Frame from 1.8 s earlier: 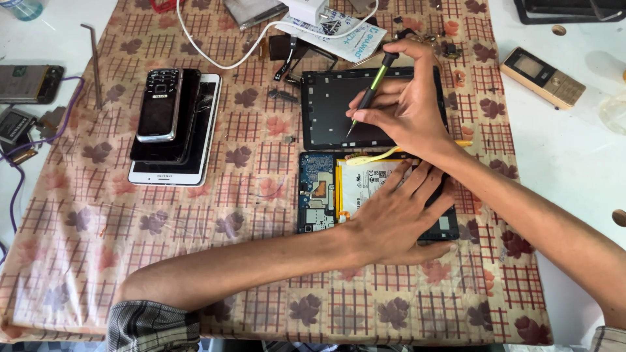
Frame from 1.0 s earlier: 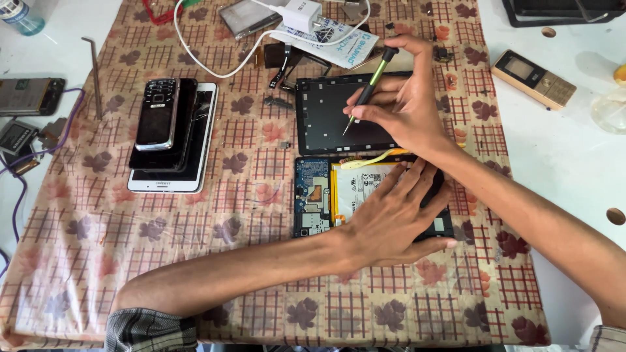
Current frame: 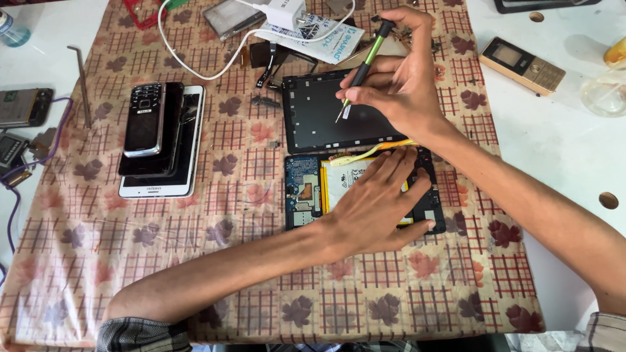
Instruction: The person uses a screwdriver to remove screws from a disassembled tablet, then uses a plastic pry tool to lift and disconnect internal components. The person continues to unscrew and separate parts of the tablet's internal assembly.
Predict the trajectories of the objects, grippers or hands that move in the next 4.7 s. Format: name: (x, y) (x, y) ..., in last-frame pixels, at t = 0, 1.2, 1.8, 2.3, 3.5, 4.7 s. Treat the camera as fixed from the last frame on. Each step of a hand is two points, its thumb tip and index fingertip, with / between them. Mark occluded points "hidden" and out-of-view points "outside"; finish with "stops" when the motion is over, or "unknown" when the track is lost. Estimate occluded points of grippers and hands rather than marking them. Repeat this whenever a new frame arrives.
green and black screwdriver: (367, 65) (423, 66) (435, 114) (440, 110) (450, 141) (448, 148)
left hand: (427, 222)/(417, 178) (366, 168)/(356, 157) (390, 182)/(399, 159) (386, 176)/(395, 165) (382, 189)/(387, 181) (385, 190)/(389, 182)
right hand: (351, 90)/(385, 28) (400, 93)/(461, 24) (420, 135)/(462, 70) (424, 129)/(468, 68) (427, 160)/(493, 111) (425, 167)/(483, 124)

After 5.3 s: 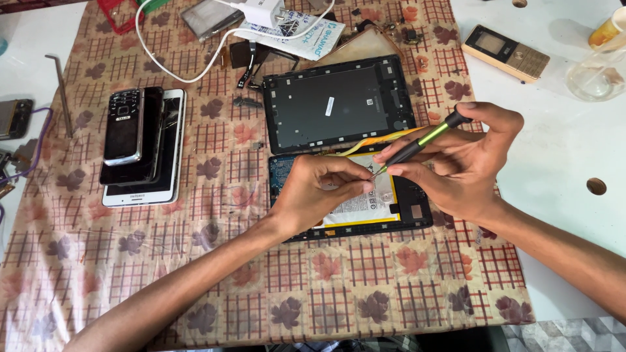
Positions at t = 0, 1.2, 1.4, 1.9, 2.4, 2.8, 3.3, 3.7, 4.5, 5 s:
green and black screwdriver: (422, 143) (480, 88) (470, 92) (513, 97) (487, 112) (465, 112) (464, 119) (460, 122) (447, 129) (446, 128)
left hand: (369, 188)/(373, 178) (389, 241)/(405, 187) (391, 252)/(406, 189) (400, 247)/(420, 192) (400, 241)/(420, 199) (402, 237)/(421, 194) stops
right hand: (401, 163)/(451, 115) (442, 112)/(542, 43) (437, 117)/(520, 46) (476, 124)/(573, 50) (461, 133)/(532, 77) (445, 128)/(498, 84) (445, 133)/(492, 90) (444, 136)/(487, 90) (442, 146)/(469, 93) (439, 149)/(475, 96)

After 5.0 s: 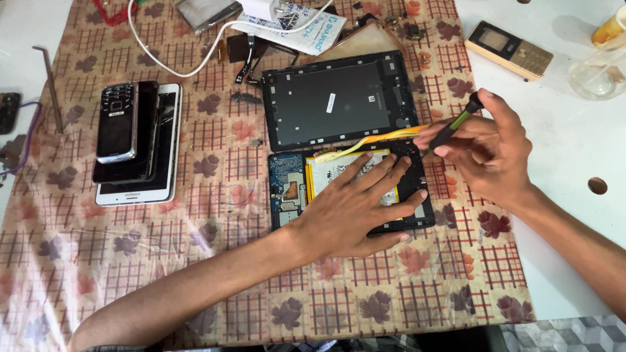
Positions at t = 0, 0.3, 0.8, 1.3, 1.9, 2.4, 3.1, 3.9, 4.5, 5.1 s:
left hand: (404, 237)/(421, 197) (403, 237)/(421, 197) (404, 237)/(421, 197) (404, 238)/(413, 201) (404, 238)/(413, 202) (402, 233)/(406, 203) (401, 229)/(400, 207) stops
right hand: (443, 149)/(483, 96) (433, 149)/(483, 99) (438, 144)/(475, 96) (427, 155)/(475, 111) (431, 147)/(466, 104) (421, 158)/(458, 106) (423, 155)/(466, 111) (427, 155)/(467, 105) (427, 152)/(470, 106) (432, 147)/(475, 102)

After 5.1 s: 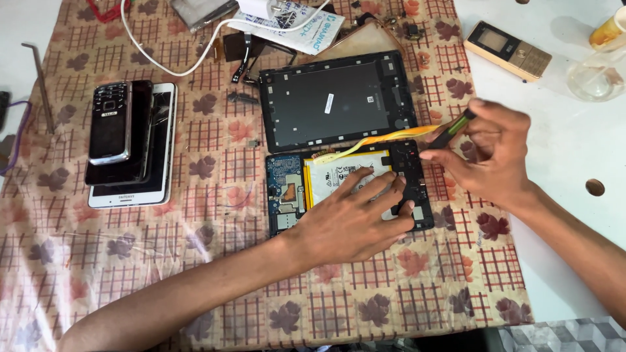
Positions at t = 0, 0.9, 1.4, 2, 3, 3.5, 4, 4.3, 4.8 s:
green and black screwdriver: (449, 133) (440, 147) (440, 145) (436, 142) (441, 143) (439, 138) (419, 91) (325, 89) (310, 98)
yellow and orange toothbrush: (376, 140) (376, 140) (376, 140) (370, 146) (239, 96) (233, 108) stops
opened tablet with exposed battery: (348, 191) (346, 205) stops
left hand: (398, 236)/(399, 212) (392, 250)/(397, 222) (392, 254)/(396, 222) (309, 157)/(320, 150) (230, 126)/(223, 104) (401, 274)/(403, 214) (401, 281)/(420, 224) (401, 278)/(417, 228) (401, 280)/(416, 230)
right hand: (430, 148)/(474, 104) (429, 167)/(457, 120) (432, 165)/(459, 118) (429, 161)/(456, 113) (433, 163)/(459, 112) (427, 163)/(459, 108) (399, 118)/(447, 41) (316, 109)/(328, 44) (305, 121)/(314, 61)

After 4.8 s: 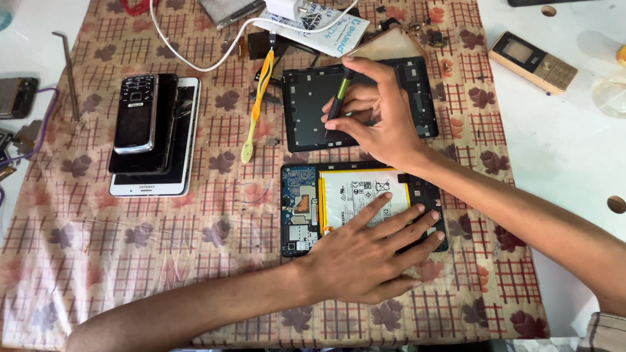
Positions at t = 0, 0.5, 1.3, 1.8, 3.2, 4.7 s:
green and black screwdriver: (338, 100) (378, 92) (450, 139) (448, 141) (468, 167) (460, 168)
left hand: (418, 287)/(434, 237) (417, 289)/(436, 238) (400, 200)/(406, 174) (399, 203)/(400, 196) (400, 210)/(402, 202) (401, 213)/(403, 202)
right hand: (331, 122)/(348, 63) (359, 116)/(404, 42) (430, 166)/(483, 93) (425, 169)/(478, 94) (441, 184)/(515, 134) (432, 186)/(505, 133)

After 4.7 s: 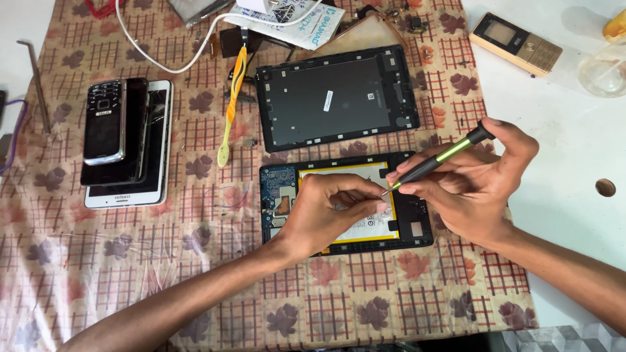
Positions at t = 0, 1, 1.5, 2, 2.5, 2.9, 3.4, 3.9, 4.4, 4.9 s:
green and black screwdriver: (435, 160) (449, 123) (475, 153) (451, 161) (452, 152) (450, 158) (444, 174) (437, 186) (431, 187) (436, 197)
left hand: (381, 209)/(383, 198) (406, 261)/(408, 229) (396, 246)/(407, 231) (396, 245)/(403, 232) (398, 244)/(403, 233) (398, 244)/(403, 233) (399, 244)/(404, 233) (399, 243)/(404, 231) (398, 239)/(404, 231) (397, 238)/(403, 230)
right hand: (411, 180)/(476, 123) (435, 146)/(477, 79) (459, 171)/(513, 116) (440, 179)/(484, 127) (439, 170)/(482, 109) (439, 175)/(483, 122) (434, 192)/(473, 149) (414, 198)/(456, 163) (421, 204)/(447, 177) (418, 205)/(450, 191)

